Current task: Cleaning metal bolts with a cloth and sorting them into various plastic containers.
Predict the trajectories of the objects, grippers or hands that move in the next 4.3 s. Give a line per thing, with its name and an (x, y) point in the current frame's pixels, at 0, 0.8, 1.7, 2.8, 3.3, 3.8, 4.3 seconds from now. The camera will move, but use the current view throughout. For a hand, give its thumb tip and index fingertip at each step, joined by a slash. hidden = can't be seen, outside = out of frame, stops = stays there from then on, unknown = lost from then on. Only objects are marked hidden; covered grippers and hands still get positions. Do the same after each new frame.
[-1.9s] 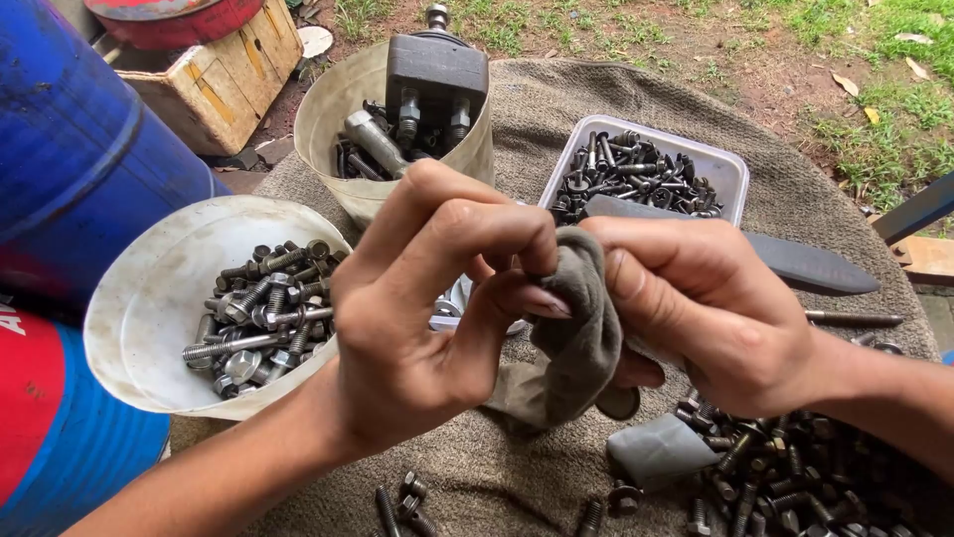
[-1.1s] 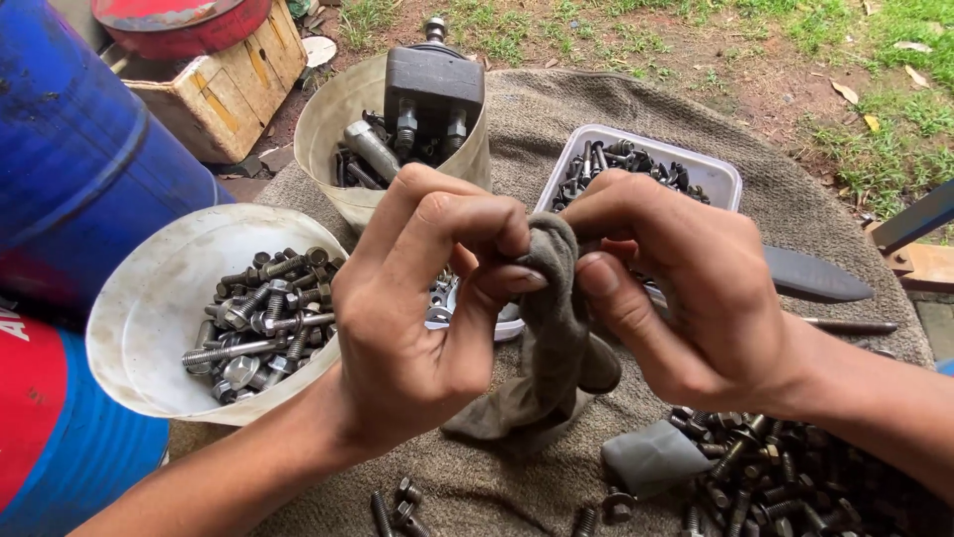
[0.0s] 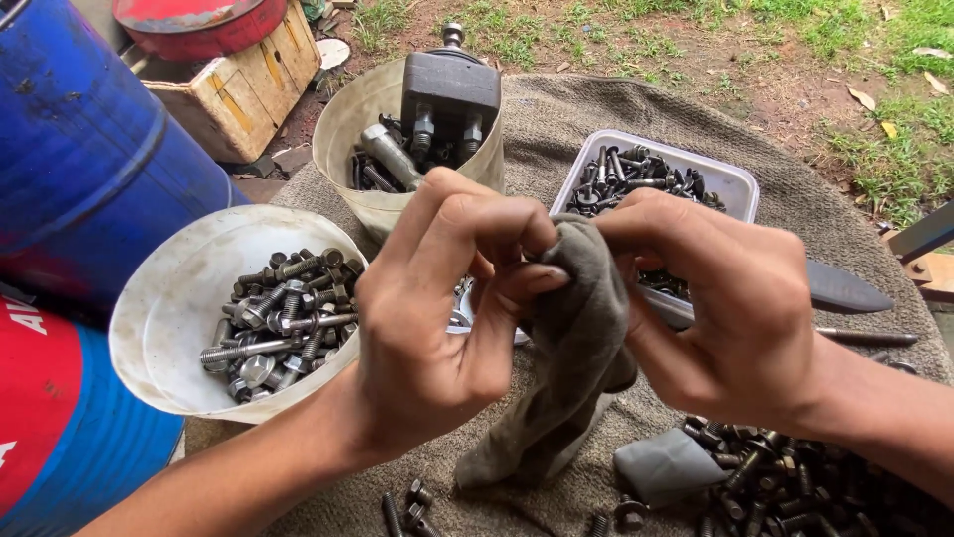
grey-green cleaning cloth: (569, 351) (580, 368) (579, 370) (537, 313) (548, 335) (546, 346) (549, 357)
short hex bolt with washer: hidden hidden hidden (643, 176) (613, 239) (613, 241) (595, 244)
left hand: (539, 251)/(539, 238) (541, 299)/(536, 261) (531, 269)/(540, 252) (458, 211)/(442, 195) (516, 220)/(494, 210) (532, 229)/(524, 211) (546, 236)/(531, 224)
right hand: (599, 270)/(574, 246) (621, 316)/(583, 280) (608, 303)/(570, 275) (644, 197)/(623, 159) (630, 245)/(594, 205) (620, 247)/(599, 210) (609, 254)/(599, 206)

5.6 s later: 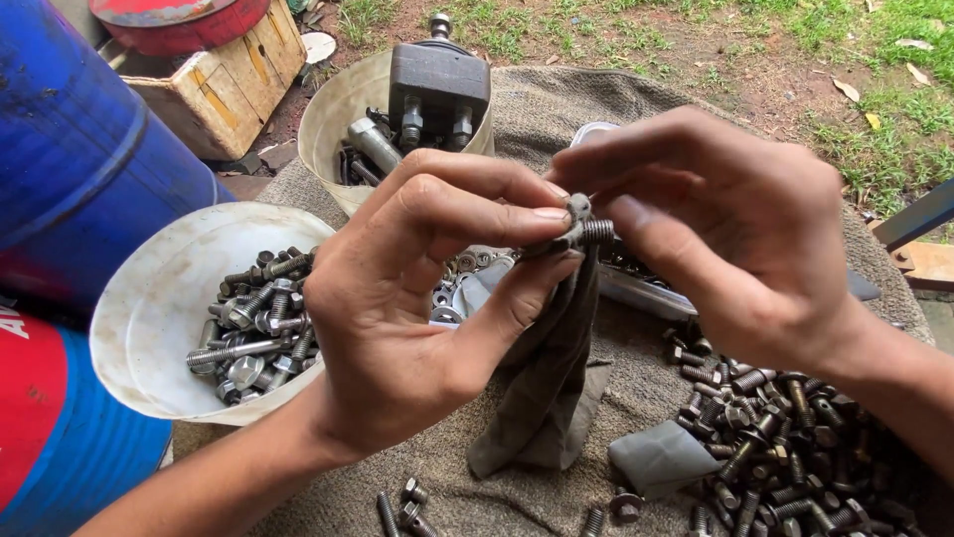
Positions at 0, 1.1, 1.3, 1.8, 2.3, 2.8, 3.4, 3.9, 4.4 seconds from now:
grey-green cleaning cloth: (549, 355) (586, 335) (592, 338) (576, 305) (580, 322) (612, 257) (573, 282) (571, 286) (581, 294)
short hex bolt with washer: (587, 231) hidden hidden hidden (575, 219) (555, 200) hidden hidden hidden
left hand: (560, 254)/(542, 228) (572, 272)/(521, 174) (588, 272)/(580, 238) (549, 237)/(541, 202) (575, 240)/(546, 232) (544, 220)/(532, 178) (556, 245)/(548, 254) (556, 254)/(546, 269) (546, 233)/(531, 232)
right hand: (617, 207)/(575, 160) (612, 253)/(617, 205) (613, 243)/(625, 213) (620, 237)/(599, 167) (600, 228)/(593, 211) (662, 153)/(645, 142) (574, 244)/(592, 209) (584, 247)/(602, 217) (584, 242)/(594, 218)

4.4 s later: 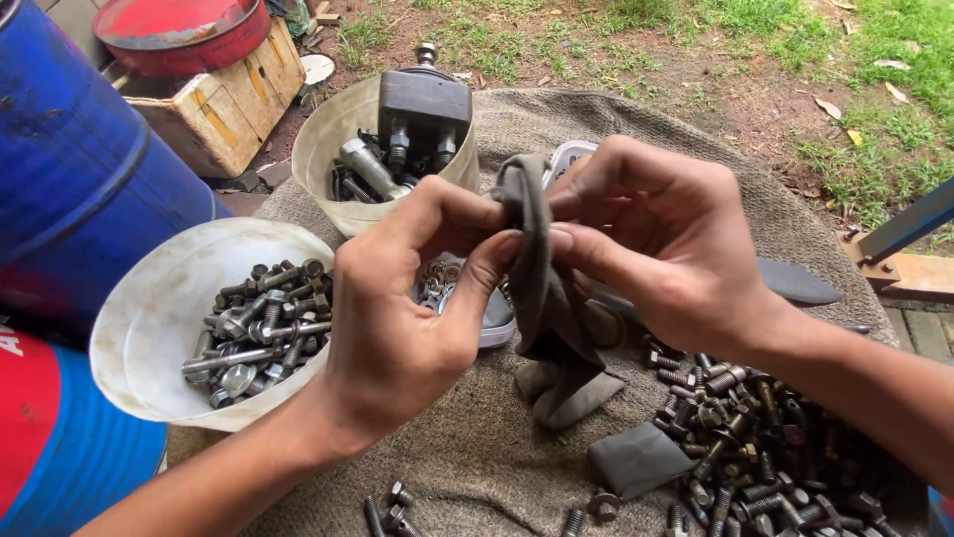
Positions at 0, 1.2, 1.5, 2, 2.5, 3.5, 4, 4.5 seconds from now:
grey-green cleaning cloth: (549, 295) (567, 277) (542, 284) (561, 297) (560, 288) (564, 302) (583, 295) (563, 283)
short hex bolt with washer: hidden (502, 260) (508, 246) (538, 284) (519, 256) (526, 280) hidden hidden
left hand: (515, 240)/(501, 239) (473, 248)/(504, 262) (498, 253)/(515, 248) (514, 278)/(537, 254) (497, 250)/(512, 262) (517, 273)/(539, 263) (517, 271)/(549, 248) (514, 253)/(515, 234)
right hand: (551, 248)/(560, 226) (594, 186)/(589, 168) (560, 289)/(556, 228) (583, 271)/(561, 257) (581, 250)/(567, 218) (569, 275)/(575, 262) (583, 231)/(565, 228) (574, 233)/(560, 200)

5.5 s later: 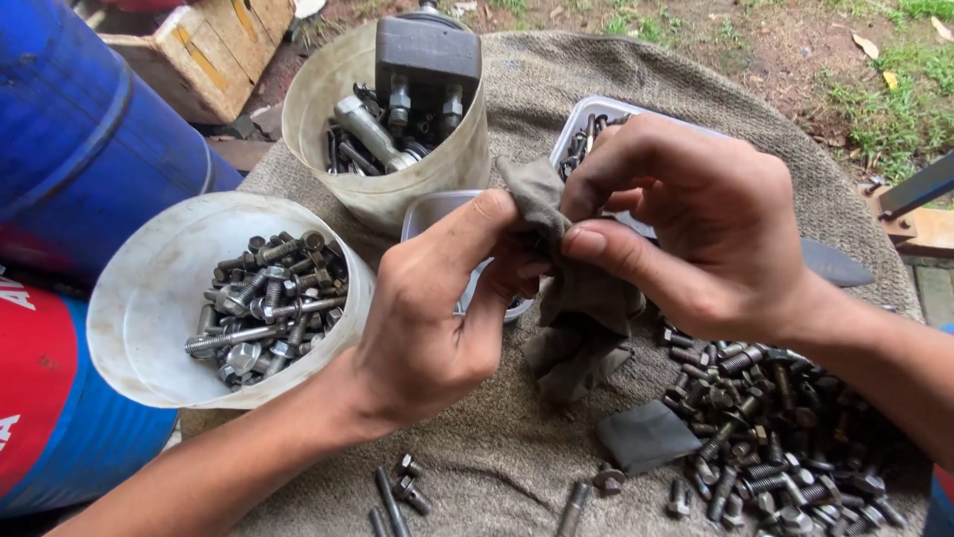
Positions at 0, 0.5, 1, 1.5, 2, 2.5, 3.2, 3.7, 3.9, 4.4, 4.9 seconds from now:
grey-green cleaning cloth: (574, 291) (551, 271) (568, 262) (607, 239) (589, 248) (562, 306) (545, 327) (528, 285) (518, 310) (546, 317) (524, 306)
small hex bolt: (408, 467) (408, 467) (408, 467) (408, 467) (408, 467) (408, 467) (445, 466) hidden hidden hidden hidden
left hand: (514, 260)/(533, 213) (518, 239)/(547, 222) (540, 249)/(569, 263) (535, 253)/(570, 260) (538, 262)/(578, 267) (311, 343)/(242, 330) (461, 483)/(443, 454) (499, 308)/(488, 257) (502, 336)/(500, 287) (556, 381)/(577, 347) (528, 339)/(539, 317)
right hand: (572, 233)/(577, 211) (564, 257)/(550, 202) (580, 271)/(581, 247) (655, 215)/(658, 188) (593, 251)/(588, 266) (565, 271)/(562, 244) (536, 309)/(532, 287) (589, 280)/(565, 190) (550, 341)/(524, 285) (605, 376)/(573, 337) (595, 318)/(534, 298)

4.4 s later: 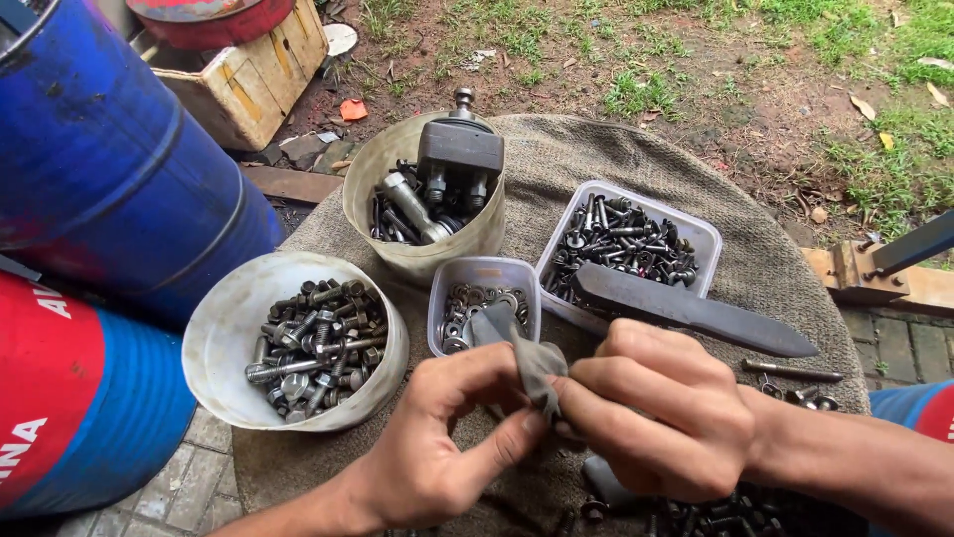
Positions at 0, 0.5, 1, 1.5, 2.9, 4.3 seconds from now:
grey-green cleaning cloth: (540, 373) (524, 364) (560, 381) (526, 369) (527, 361) (552, 402)
left hand: (544, 419)/(562, 394) (526, 387)/(535, 369) (516, 378)/(519, 365) (520, 372)/(511, 343) (527, 395)/(523, 377) (531, 374)/(523, 353)
right hand: (577, 418)/(559, 387) (573, 377)/(532, 357) (572, 342)/(567, 323) (551, 361)/(520, 339) (560, 381)/(541, 356) (536, 376)/(543, 352)

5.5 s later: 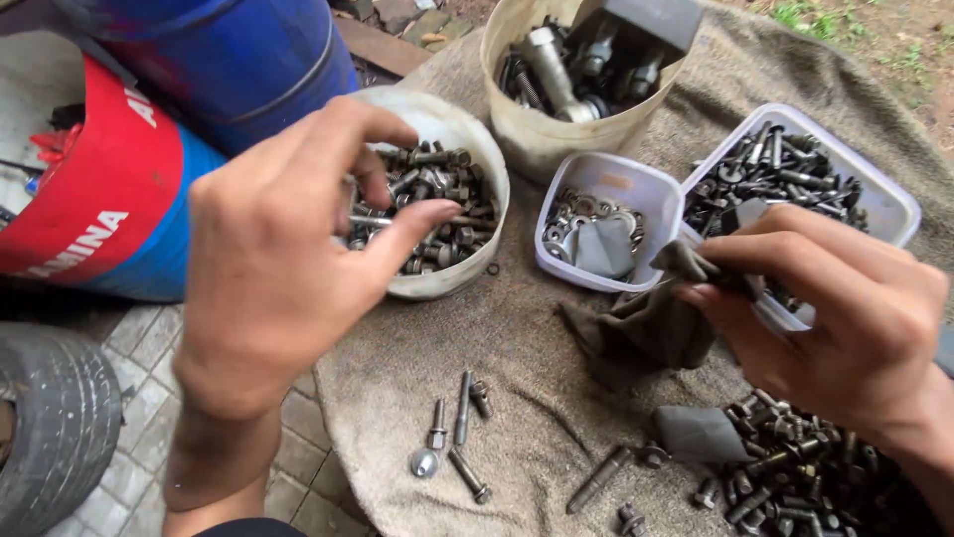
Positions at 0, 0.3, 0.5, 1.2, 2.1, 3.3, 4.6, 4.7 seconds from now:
grey-green cleaning cloth: (656, 321) (639, 327) (645, 328) (706, 283) (710, 278) (708, 290) (679, 290) (679, 292)
small dark flanged bolt: (481, 400) (481, 400) (508, 390) hidden hidden hidden hidden hidden
left hand: (458, 208)/(405, 153) (520, 439)/(456, 397) (511, 407)/(485, 390) (698, 236)/(709, 209) (676, 293)/(686, 284) (669, 279)/(686, 275) (647, 236)/(653, 235) (658, 246)/(655, 238)
right hand: (688, 285)/(702, 253) (660, 299)/(675, 269) (654, 299)/(662, 270) (785, 235)/(749, 186) (708, 304)/(699, 259) (734, 301)/(701, 260) (715, 238)/(728, 187) (735, 222)/(749, 187)

